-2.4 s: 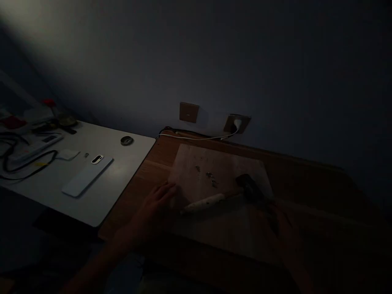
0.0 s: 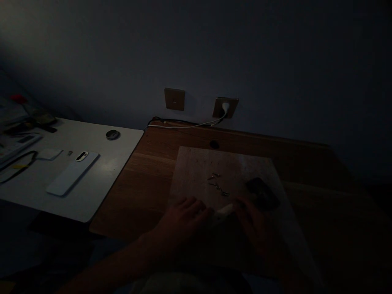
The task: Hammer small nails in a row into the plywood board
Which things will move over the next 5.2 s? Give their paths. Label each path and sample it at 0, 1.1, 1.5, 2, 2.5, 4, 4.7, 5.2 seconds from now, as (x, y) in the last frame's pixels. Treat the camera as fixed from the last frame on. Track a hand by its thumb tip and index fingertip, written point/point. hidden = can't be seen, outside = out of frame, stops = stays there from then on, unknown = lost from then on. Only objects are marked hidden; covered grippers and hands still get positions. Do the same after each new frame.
black-headed mallet: (237, 204) (261, 217) (261, 208) (250, 193) (235, 174) hidden (219, 178) (219, 179)
small nail: hidden hidden hidden (203, 158) (196, 150) (197, 153) (193, 149) (193, 149)
left hand: (205, 228)/(211, 214) (199, 173)/(200, 172) (198, 170)/(198, 166) (198, 164)/(200, 163) (194, 156)/(197, 153) (194, 159)/(197, 157) (194, 159)/(198, 150) (194, 159)/(199, 150)
right hand: (234, 202)/(229, 200) (259, 219)/(244, 214) (250, 206)/(249, 203) (237, 186)/(236, 184) (221, 170)/(222, 170) unknown

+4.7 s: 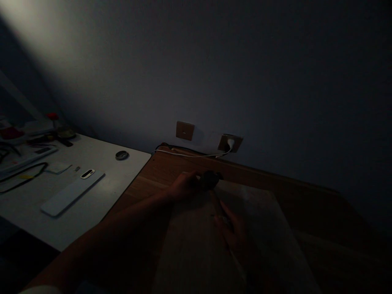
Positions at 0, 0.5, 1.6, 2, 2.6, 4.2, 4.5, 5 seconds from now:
black-headed mallet: (224, 216) (224, 217) (244, 216) (242, 214) (234, 213) (243, 214) stops
left hand: (198, 190)/(203, 180) (199, 190)/(204, 180) (211, 196)/(220, 196) (204, 188)/(207, 188) (203, 190)/(210, 179) unknown
right hand: (214, 214)/(215, 200) (215, 214)/(215, 200) (234, 202)/(233, 209) (232, 201)/(232, 210) (227, 205)/(222, 198) (233, 202)/(229, 204) (234, 203)/(230, 205) (235, 203)/(229, 201)

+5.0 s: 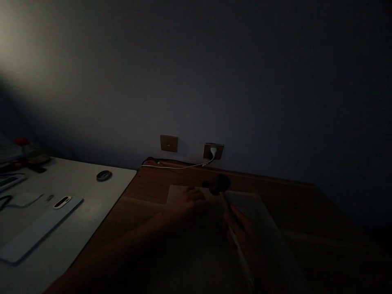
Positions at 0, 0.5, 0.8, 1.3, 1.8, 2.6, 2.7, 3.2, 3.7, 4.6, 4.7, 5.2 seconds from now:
black-headed mallet: (231, 222) (231, 223) (234, 223) (234, 231) (232, 232) (229, 235) (230, 234) (240, 228) (240, 230) (242, 231) (242, 231) (240, 234)
left hand: (205, 208)/(209, 208) (199, 202)/(204, 200) (199, 201)/(204, 202) (201, 200)/(206, 200) (201, 201)/(208, 191) (203, 201)/(208, 188) (203, 201)/(207, 189) (204, 228)/(209, 220) (206, 220)/(209, 225) (207, 199)/(211, 198) stops
right hand: (222, 212)/(218, 210) (222, 213)/(219, 208) (224, 212)/(220, 214) (222, 223)/(218, 217) (220, 228)/(220, 209) (219, 230)/(215, 212) (219, 231)/(216, 211) (229, 222)/(226, 209) (230, 220)/(226, 215) (230, 220)/(230, 223) (230, 220)/(229, 220) (229, 223)/(229, 226)

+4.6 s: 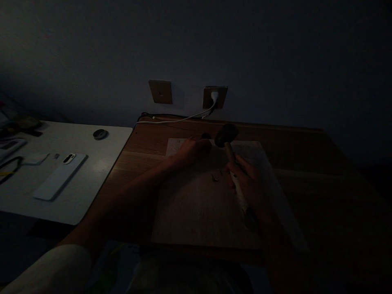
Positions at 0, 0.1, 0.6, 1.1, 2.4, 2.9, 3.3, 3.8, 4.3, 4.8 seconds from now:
black-headed mallet: (236, 169) (235, 169) (234, 171) (233, 173) (235, 172) (238, 171) (242, 169) (241, 170) (243, 170) (243, 173)
left hand: (205, 149)/(209, 149) (204, 150)/(208, 150) (205, 150)/(208, 150) (205, 151)/(212, 140) (198, 173)/(200, 166) (207, 164)/(209, 167) (212, 149)/(215, 153) (211, 149)/(215, 151) (214, 149)/(219, 149) (215, 151)/(224, 141)
right hand: (225, 161)/(225, 165) (225, 161)/(224, 163) (224, 163)/(224, 167) (223, 168)/(222, 160) (225, 166)/(224, 164) (229, 164)/(229, 165) (233, 161)/(233, 168) (232, 161)/(232, 167) (234, 163)/(232, 161) (234, 167)/(233, 160)

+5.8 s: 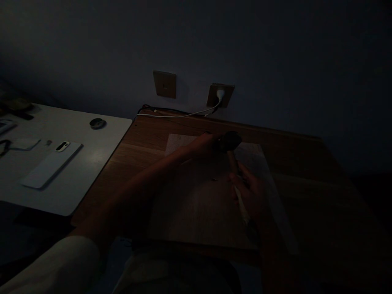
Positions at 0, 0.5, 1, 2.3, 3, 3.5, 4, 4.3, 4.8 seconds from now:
black-headed mallet: (237, 174) (237, 174) (246, 173) (248, 175) (248, 175) (245, 176) (243, 176) (243, 176) (248, 175)
small nail: hidden hidden hidden (229, 142) (230, 145) (228, 143) (227, 143) (227, 144) (228, 152)
left hand: (218, 151)/(226, 140) (218, 149)/(225, 141) (218, 152)/(220, 147) (222, 150)/(223, 152) (223, 153)/(231, 146) (225, 153)/(234, 139) (225, 151)/(233, 138) (224, 150)/(234, 138) (215, 180)/(216, 174)
right hand: (228, 172)/(230, 161) (230, 172)/(230, 160) (238, 167)/(235, 164) (241, 167)/(240, 170) (243, 166)/(240, 171) (236, 171)/(237, 164) (235, 172)/(237, 162) (234, 172)/(237, 164) (241, 170)/(239, 165)

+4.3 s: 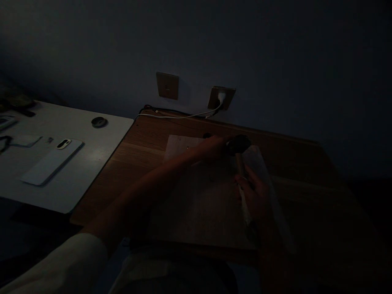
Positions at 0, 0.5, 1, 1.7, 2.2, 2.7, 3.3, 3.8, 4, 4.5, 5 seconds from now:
black-headed mallet: (243, 177) (247, 176) (250, 176) (261, 177) (257, 178) (251, 180) (250, 179) (253, 180) (257, 180) (267, 181) (266, 182)
small nail: hidden hidden hidden (240, 145) (238, 146) (237, 147) (236, 146) (235, 153) hidden hidden hidden
left hand: (224, 151)/(234, 140) (214, 180)/(215, 174) (221, 174)/(224, 177) (231, 152)/(234, 154) (232, 152)/(243, 142) (229, 153)/(242, 142) (229, 151)/(242, 141) (231, 152)/(241, 140) (223, 173)/(231, 164) (239, 154)/(246, 155) (240, 152)/(244, 152)
right hand: (234, 173)/(236, 165) (240, 171)/(238, 166) (244, 170)/(241, 166) (255, 169)/(250, 173) (251, 173)/(246, 173) (245, 174)/(243, 168) (243, 174)/(242, 166) (246, 173)/(242, 167) (251, 174)/(249, 166) (261, 172)/(256, 174) (262, 173)/(257, 178)

